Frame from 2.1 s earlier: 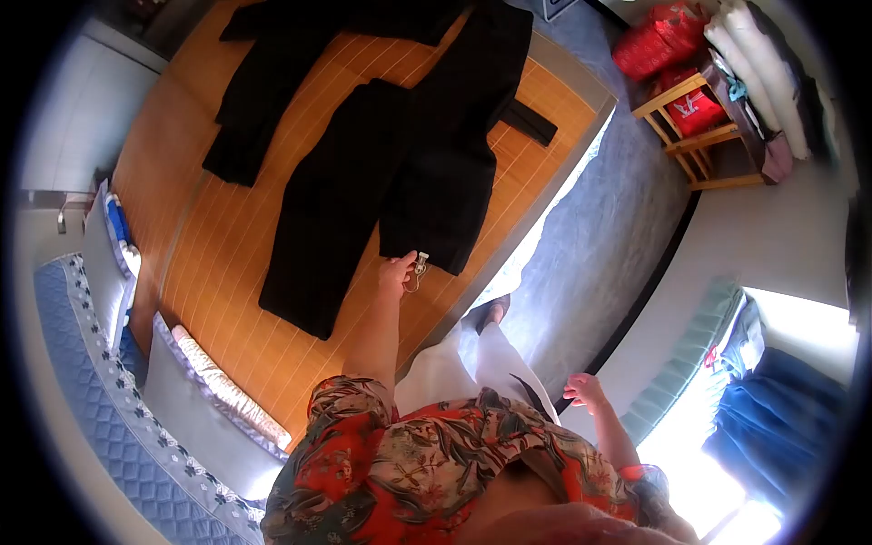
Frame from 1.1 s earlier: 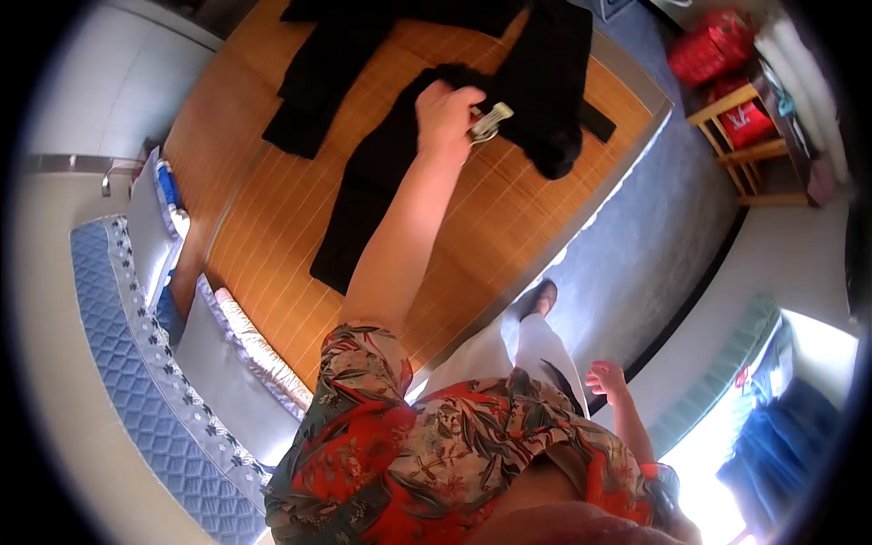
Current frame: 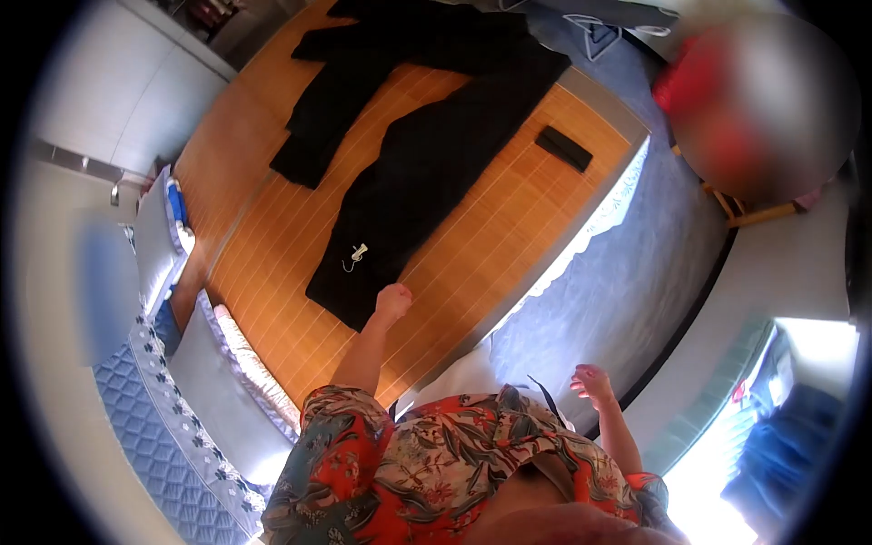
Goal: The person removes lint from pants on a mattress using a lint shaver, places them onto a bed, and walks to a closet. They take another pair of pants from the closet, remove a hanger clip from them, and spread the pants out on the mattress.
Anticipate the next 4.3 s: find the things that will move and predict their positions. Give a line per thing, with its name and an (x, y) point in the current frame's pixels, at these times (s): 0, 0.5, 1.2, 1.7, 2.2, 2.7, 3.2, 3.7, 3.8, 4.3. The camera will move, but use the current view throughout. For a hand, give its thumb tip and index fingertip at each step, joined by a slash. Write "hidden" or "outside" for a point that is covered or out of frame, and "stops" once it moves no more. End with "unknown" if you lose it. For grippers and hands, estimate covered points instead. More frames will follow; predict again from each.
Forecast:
blue lint shaver: hidden hidden (688, 424) (680, 406) (661, 372) (658, 379) (637, 433) (529, 517) hidden hidden
left hand: (406, 298)/(408, 299) (446, 272)/(446, 274) (508, 262)/(512, 262) (573, 302)/(575, 298) (644, 376)/(667, 344) (631, 387)/(669, 356) (549, 320)/(565, 303) (488, 294)/(492, 282) (516, 283)/(518, 270) (557, 249)/(556, 237)
right hand: (576, 374)/(575, 370) (582, 405)/(579, 402) (625, 422)/(623, 420) (665, 410)/(669, 413) (638, 370)/(641, 368) (635, 369)/(646, 364) (624, 432)/(625, 434) (535, 484)/(531, 486) (559, 461)/(555, 464) (678, 310)/(677, 311)

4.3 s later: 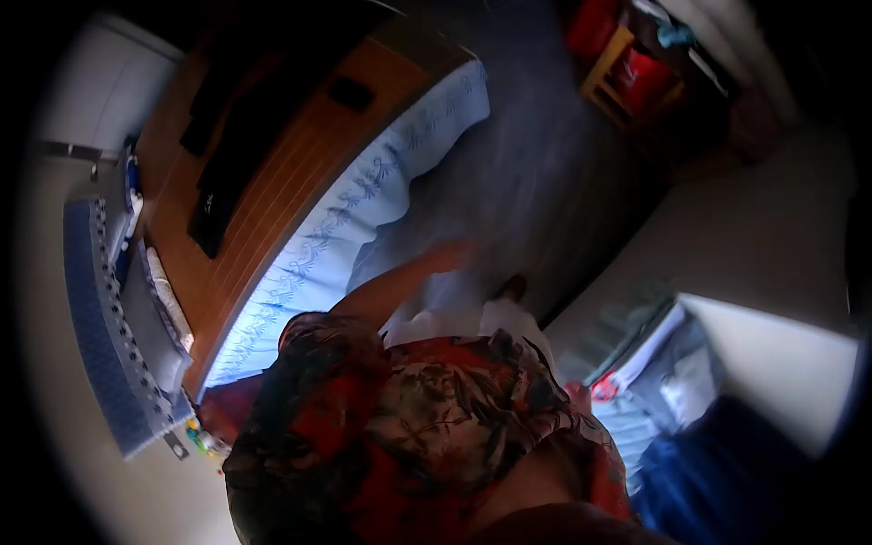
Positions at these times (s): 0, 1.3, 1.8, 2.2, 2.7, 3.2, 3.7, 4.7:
left hand: (454, 267)/(459, 255) (463, 247)/(459, 249) (413, 81)/(410, 85) (445, 102)/(442, 111) (465, 109)/(465, 115) (432, 94)/(409, 107) (521, 154)/(504, 177) (430, 173)/(429, 179)

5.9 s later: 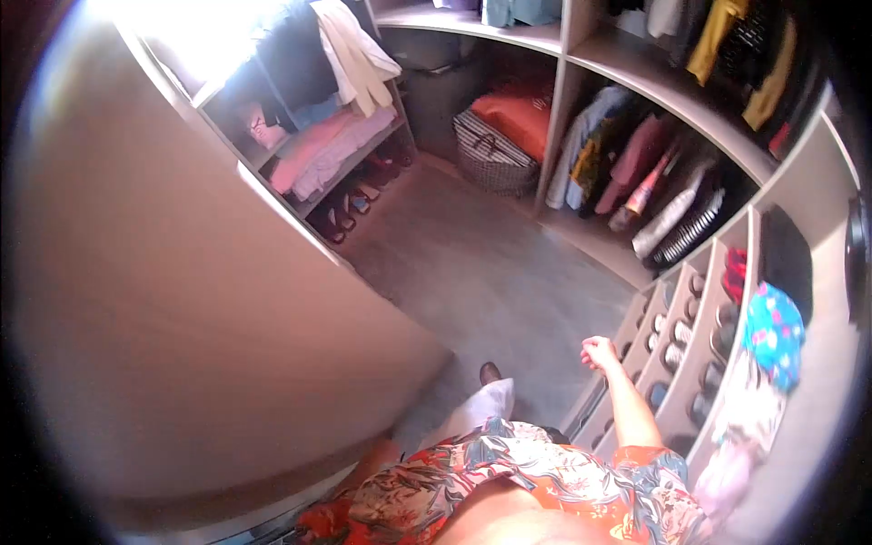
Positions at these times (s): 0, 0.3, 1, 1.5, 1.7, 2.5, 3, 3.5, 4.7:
black pants with white side stripes: hidden hidden hidden (131, 91) (131, 91) (129, 106) (151, 60) (136, 95) (145, 95)
left hand: (363, 431)/(360, 429) (323, 428)/(324, 428) (358, 293)/(360, 301) (256, 145)/(254, 150) (210, 123)/(205, 126) (122, 126)/(115, 131) (136, 82)/(136, 85) (105, 120)/(98, 127) (116, 111)/(109, 111)
right hand: (584, 347)/(581, 348) (512, 358)/(513, 361) (322, 65)/(323, 71) (199, 53)/(197, 57) (174, 68)/(175, 71) (170, 100)/(171, 104) (148, 84)/(144, 94) (129, 108)/(127, 117) (128, 118)/(127, 121)

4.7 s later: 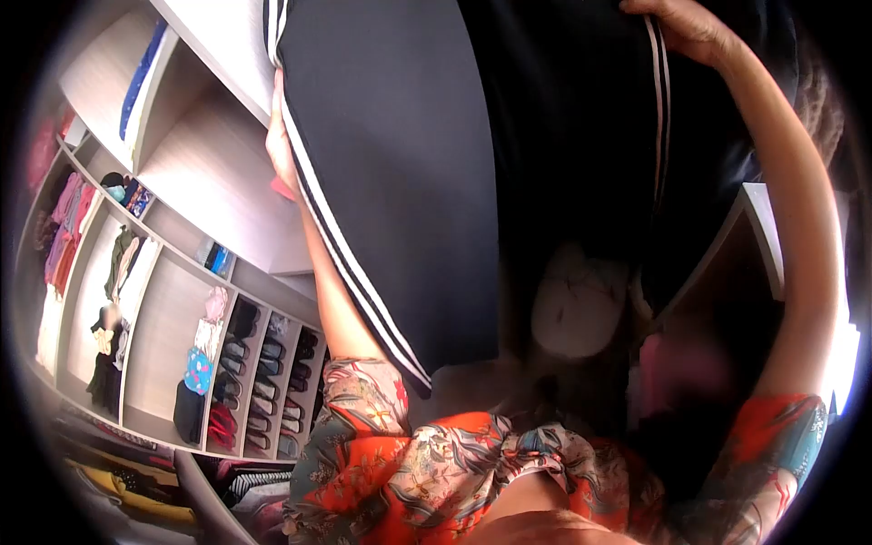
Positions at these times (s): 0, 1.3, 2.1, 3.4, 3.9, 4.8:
black pants with white side stripes: (477, 123) (657, 3) (657, 3) (657, 3) (657, 3) hidden
blue jeans: hidden (356, 69) outside hidden hidden hidden
dark navy pants: hidden (445, 36) (445, 36) (450, 54) (414, 106) (377, 36)
left hand: (285, 101)/(282, 66) (422, 85)/(395, 61) (383, 34)/(372, 5) (366, 8)/(373, 10) (298, 47)/(336, 30) (187, 84)/(183, 61)
right hand: (623, 2)/(619, 4) (461, 175)/(452, 143) outside outside outside unknown

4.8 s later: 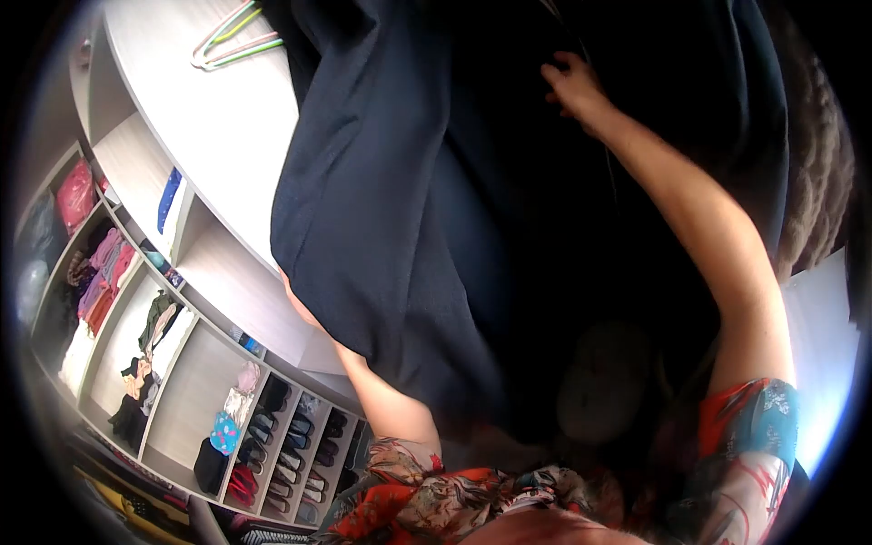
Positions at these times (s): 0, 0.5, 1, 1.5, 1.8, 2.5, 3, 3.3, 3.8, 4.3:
black pants with white side stripes: (599, 163) (489, 65) (242, 52) (300, 43) (319, 48) (319, 141) (184, 173) (188, 194) (218, 160) (235, 151)
dark navy pants: (381, 218) (381, 200) (385, 120) (328, 81) (304, 96) (311, 145) (253, 130) (196, 158) (233, 162) (238, 161)
left hand: (303, 263)/(290, 240) (325, 286)/(330, 241) (486, 234)/(488, 205) (365, 89)/(317, 103) (346, 111)/(300, 109) (346, 151)/(318, 147) (283, 144)/(282, 137) (197, 169)/(221, 144) (200, 163)/(223, 131) (204, 158)/(230, 128)
right hand: (540, 65)/(556, 54) (460, 21)/(494, 38) (427, 23)/(436, 32) outside/(461, 15) outside/(460, 12) (390, 38)/(444, 35) (267, 51)/(366, 36) (282, 62)/(364, 50) (341, 30)/(406, 30) (368, 35)/(405, 36)

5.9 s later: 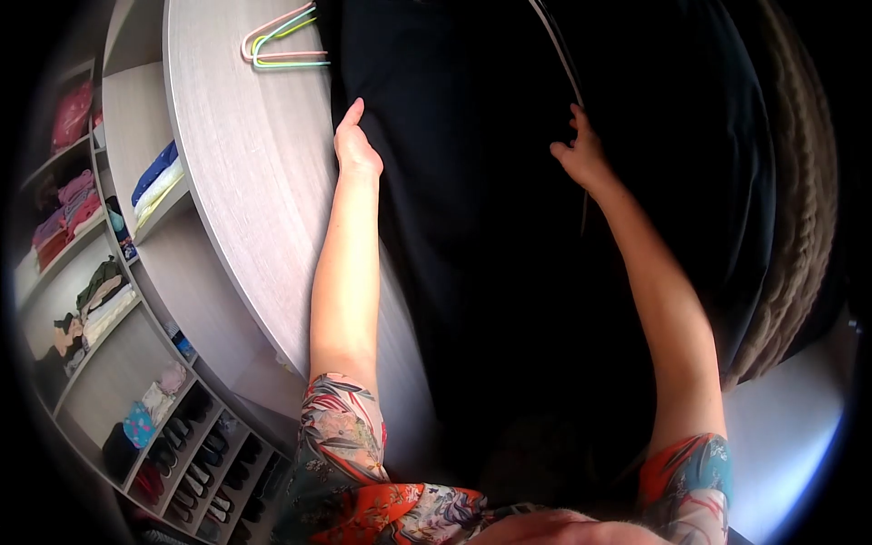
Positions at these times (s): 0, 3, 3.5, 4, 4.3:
dark navy pants: (402, 150) hidden hidden hidden (502, 290)

